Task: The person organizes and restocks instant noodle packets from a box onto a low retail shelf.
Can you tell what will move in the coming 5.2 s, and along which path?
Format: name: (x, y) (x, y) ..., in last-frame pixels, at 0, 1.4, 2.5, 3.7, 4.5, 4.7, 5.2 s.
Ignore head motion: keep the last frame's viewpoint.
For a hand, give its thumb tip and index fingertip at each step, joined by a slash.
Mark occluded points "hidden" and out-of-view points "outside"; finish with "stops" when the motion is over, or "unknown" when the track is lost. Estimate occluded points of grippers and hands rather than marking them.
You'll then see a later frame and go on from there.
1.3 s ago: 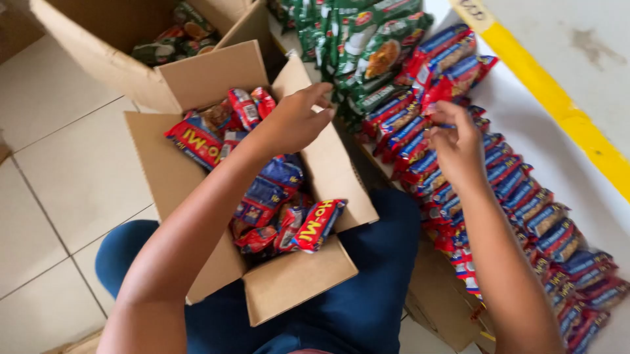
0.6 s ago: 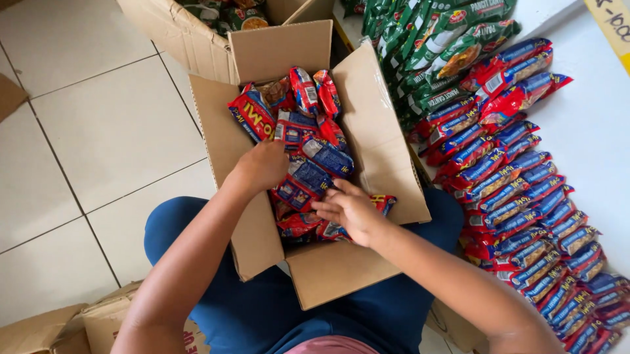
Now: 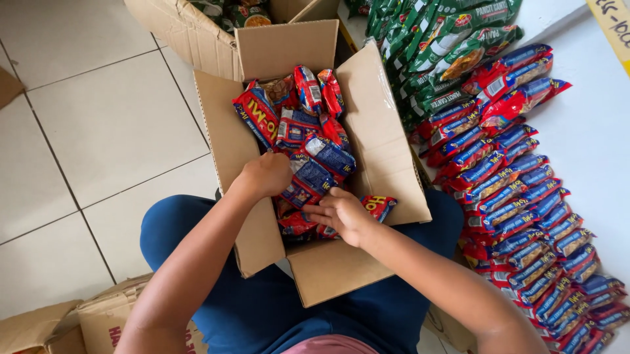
red and blue Ho-Mi noodle packet: (307, 182) (416, 195) hidden hidden hidden hidden (530, 152)
left hand: (284, 171)/(281, 174) (396, 188)/(393, 170) (539, 165)/(563, 150) (504, 158)/(535, 143) (530, 124)/(558, 114) (521, 124)/(538, 115) (529, 158)/(557, 140)
right hand: (322, 201)/(318, 196) (455, 224)/(444, 200) (560, 165)/(559, 156) (522, 157)/(538, 136) (517, 149)/(530, 133) (515, 147)/(531, 133) (523, 154)/(549, 141)

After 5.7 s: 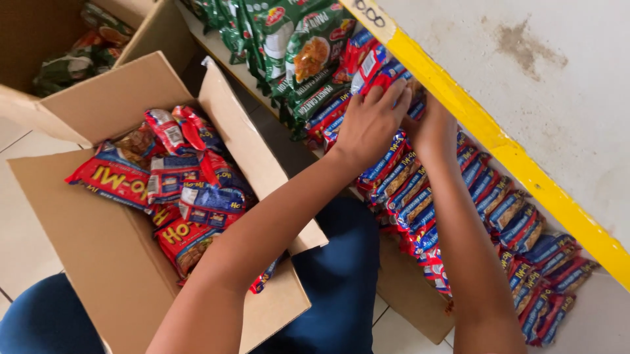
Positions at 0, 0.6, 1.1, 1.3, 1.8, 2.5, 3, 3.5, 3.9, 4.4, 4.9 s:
red and blue Ho-Mi noodle packet: (113, 177) (113, 177) (138, 178) (149, 172) (153, 165) (125, 191) (184, 209) (274, 208) (352, 190) (433, 117) (409, 95)
red and blue Ho-Mi noodle packet: (213, 202) (213, 202) (207, 186) (215, 188) stops
left hand: (392, 119)/(406, 89) (256, 160)/(251, 135) (102, 160)/(94, 153) (101, 153)/(91, 152) (103, 162)/(105, 161) (50, 187)/(63, 178) (111, 204)/(117, 193) (214, 217)/(221, 195) (310, 202)/(316, 177) (403, 146)/(406, 119) (406, 125)/(408, 96)
right hand: (399, 110)/(415, 79) (359, 149)/(378, 107) (185, 212)/(180, 189) (160, 207)/(162, 193) (169, 209)/(177, 192) (166, 222)/(165, 210) (209, 242)/(204, 230) (308, 247)/(301, 223) (387, 227)/(386, 203) (452, 139)/(461, 119) (442, 92)/(455, 82)

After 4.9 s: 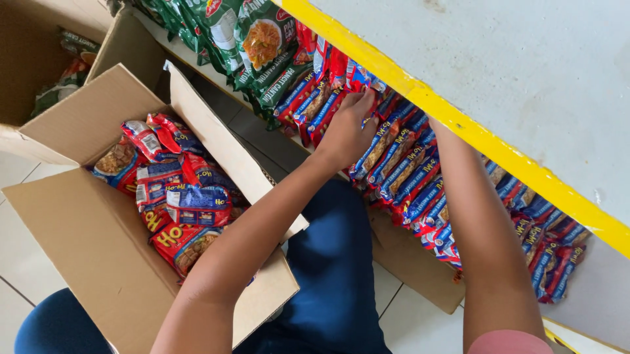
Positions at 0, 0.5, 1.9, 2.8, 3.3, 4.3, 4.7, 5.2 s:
red and blue Ho-Mi noodle packet: (199, 203) (199, 203) (199, 203) (199, 203) (197, 225) (187, 251) (180, 258) (225, 254)
left hand: (375, 119)/(373, 90) (374, 116)/(369, 82) (359, 121)/(355, 95) (167, 218)/(172, 199) (150, 224)/(160, 226) (140, 255)/(151, 255) (127, 268)/(136, 257) (174, 270)/(179, 251)
right hand: (413, 77)/(426, 64) (411, 82)/(424, 62) (408, 83)/(408, 70) (242, 228)/(233, 196) (224, 224)/(222, 212) (216, 233)/(218, 224) (214, 243)/(210, 225) (269, 249)/(259, 217)

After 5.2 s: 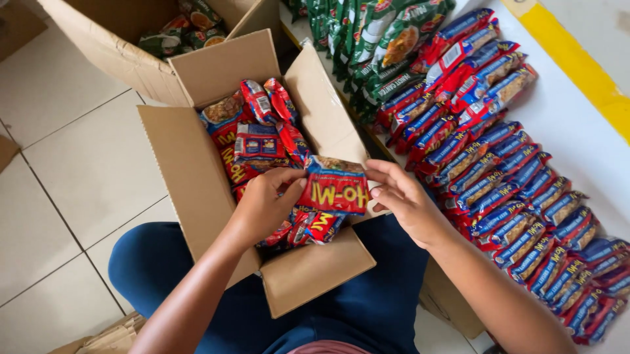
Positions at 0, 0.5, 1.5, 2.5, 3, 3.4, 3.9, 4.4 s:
red and blue Ho-Mi noodle packet: (335, 187) (445, 168) (496, 130) hidden hidden (495, 121) (525, 104) (525, 104)
left hand: (301, 182)/(301, 172) (416, 166)/(413, 150) (500, 141)/(517, 114) (488, 144)/(509, 116) (491, 136)/(499, 111) (485, 142)/(499, 118) (474, 144)/(475, 118) (314, 132)/(311, 121)
right hand: (375, 192)/(367, 166) (470, 186)/(478, 155) (550, 132)/(538, 126) (520, 141)/(527, 134) (510, 116)/(527, 108) (500, 119)/(520, 104) (508, 135)/(535, 107) (369, 165)/(366, 135)

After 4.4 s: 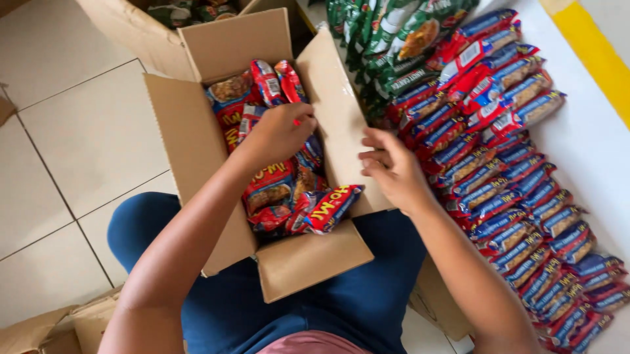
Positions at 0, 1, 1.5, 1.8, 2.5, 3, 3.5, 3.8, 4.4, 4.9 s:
red and blue Ho-Mi noodle packet: (253, 120) (265, 128) (266, 137) (281, 137) (360, 149) (490, 158) (550, 150) (535, 146) (534, 143) (539, 143)
left hand: (315, 124)/(313, 113) (258, 149)/(246, 124) (242, 152)/(236, 134) (254, 147)/(243, 138) (327, 157)/(323, 145) (454, 170)/(448, 158) (524, 164)/(529, 150) (522, 157)/(525, 151) (530, 159)/(527, 145) (538, 165)/(537, 148)
right hand: (365, 163)/(366, 133) (290, 168)/(291, 149) (291, 156)/(296, 146) (305, 153)/(308, 146) (386, 169)/(389, 149) (494, 187)/(517, 168) (571, 170)/(580, 154) (562, 151)/(560, 145) (554, 144)/(560, 141) (564, 144)/(565, 140)

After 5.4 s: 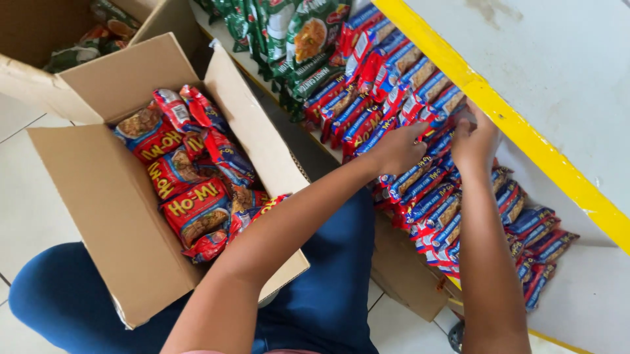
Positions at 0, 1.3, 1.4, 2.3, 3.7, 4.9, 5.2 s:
red and blue Ho-Mi noodle packet: (443, 107) (410, 92) stops
red and blue Ho-Mi noodle packet: (229, 157) (223, 157) (225, 157) (218, 155) (239, 145) (435, 135) (419, 128)
left hand: (424, 145)/(426, 121) (161, 151)/(170, 132) (165, 154)/(173, 133) (164, 147)/(166, 130) (163, 151)/(168, 149) (417, 156)/(412, 153) (426, 147)/(420, 142)
right hand: (466, 118)/(470, 98) (233, 180)/(241, 169) (233, 178)/(242, 169) (226, 177)/(229, 169) (252, 169)/(264, 128) (470, 147)/(483, 129) (466, 126)/(472, 119)

